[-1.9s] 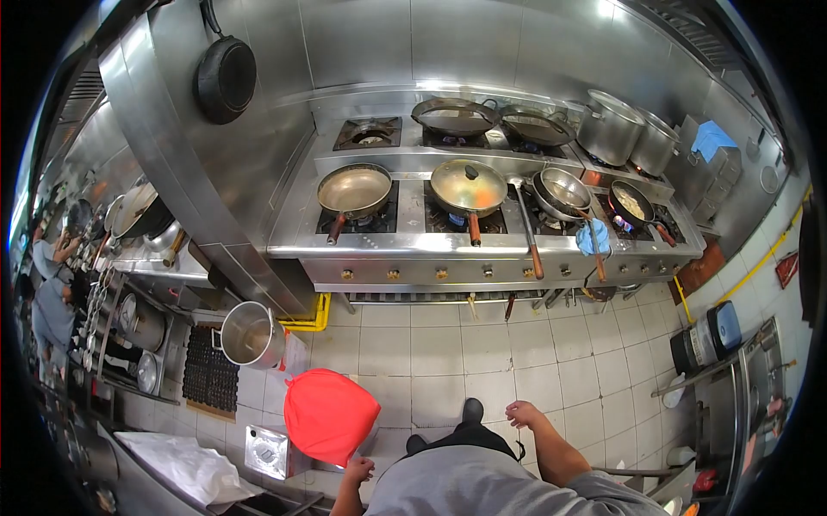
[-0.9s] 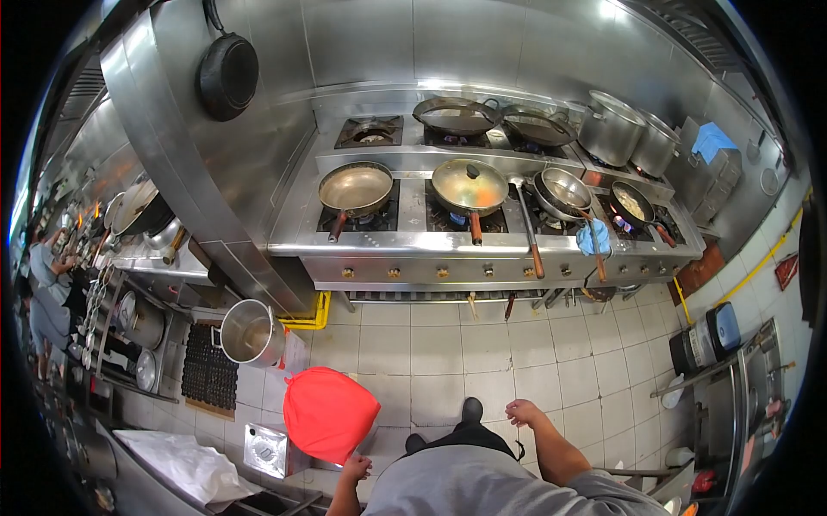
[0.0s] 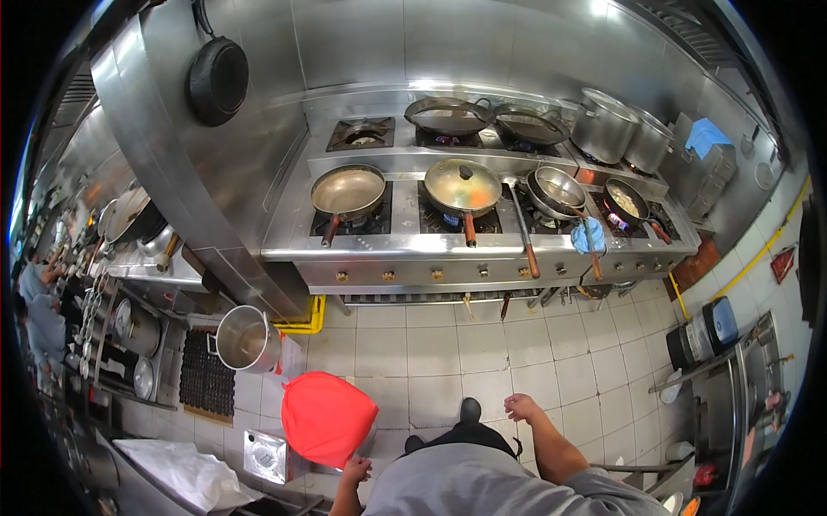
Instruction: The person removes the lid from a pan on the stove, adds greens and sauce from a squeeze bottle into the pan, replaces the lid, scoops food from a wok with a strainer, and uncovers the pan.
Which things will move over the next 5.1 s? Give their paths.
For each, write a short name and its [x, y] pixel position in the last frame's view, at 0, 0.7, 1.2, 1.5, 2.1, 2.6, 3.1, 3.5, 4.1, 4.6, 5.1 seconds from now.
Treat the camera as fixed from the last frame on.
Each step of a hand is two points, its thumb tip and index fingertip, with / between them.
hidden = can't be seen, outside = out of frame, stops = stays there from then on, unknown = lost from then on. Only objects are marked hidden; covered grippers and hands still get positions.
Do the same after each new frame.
left hand: [370, 459]/[370, 461] [366, 450]/[366, 452] [391, 415]/[391, 417] [398, 398]/[398, 398] [372, 381]/[372, 384] [364, 400]/[365, 403] [360, 389]/[362, 393] [369, 381]/[370, 384] stops
right hand: [504, 402]/[504, 401] [467, 227]/[469, 228] [471, 231]/[473, 229] [486, 229]/[486, 227] [487, 234]/[489, 219] [467, 232]/[468, 229] [469, 241]/[474, 219] [467, 245]/[474, 222] [465, 242]/[469, 228] [467, 243]/[472, 237] [466, 245]/[471, 237]

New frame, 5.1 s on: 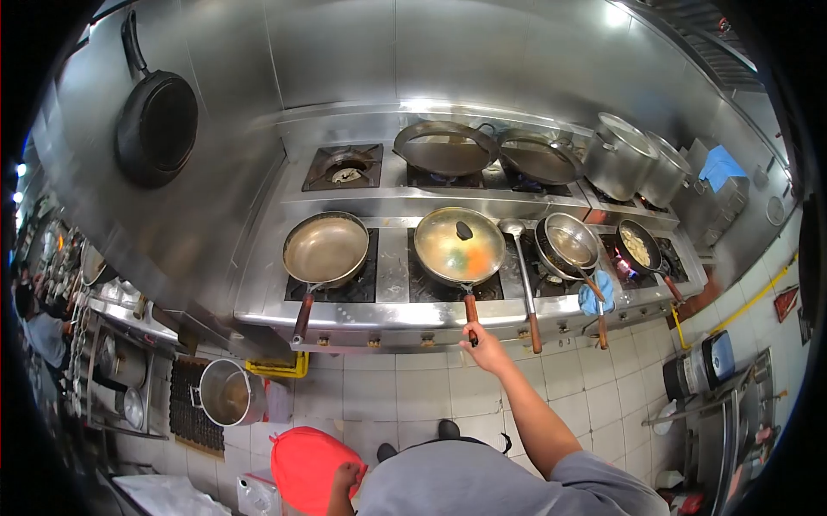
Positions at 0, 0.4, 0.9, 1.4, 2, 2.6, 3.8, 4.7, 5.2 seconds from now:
glass lid with black knob: [460, 244] [460, 244] [460, 244] [460, 244] [460, 244] [460, 244] [458, 243] [321, 245] [325, 245]
left hand: [358, 463]/[357, 467] [360, 462]/[359, 466] [359, 462]/[359, 464] [359, 463]/[359, 465] [360, 463]/[360, 466] [354, 470]/[356, 472] [386, 499]/[388, 499] [324, 481]/[327, 481] [335, 434]/[335, 433]
right hand: [462, 341]/[469, 331] [462, 340]/[469, 330] [462, 341]/[469, 331] [462, 341]/[469, 331] [461, 343]/[468, 333] [478, 307]/[489, 290] [457, 232]/[463, 219] [322, 233]/[318, 222] [344, 230]/[343, 219]

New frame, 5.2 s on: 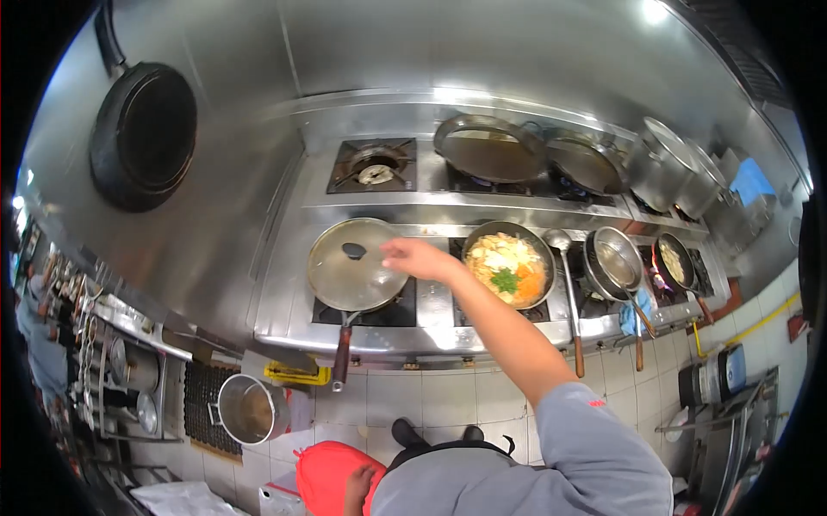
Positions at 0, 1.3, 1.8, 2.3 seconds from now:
left hand: [374, 466]/[373, 463] [536, 361]/[531, 355] [538, 356]/[534, 355] [523, 362]/[520, 361]
right hand: [392, 260]/[388, 243] [580, 430]/[578, 425] [574, 445]/[571, 440] [569, 453]/[568, 446]

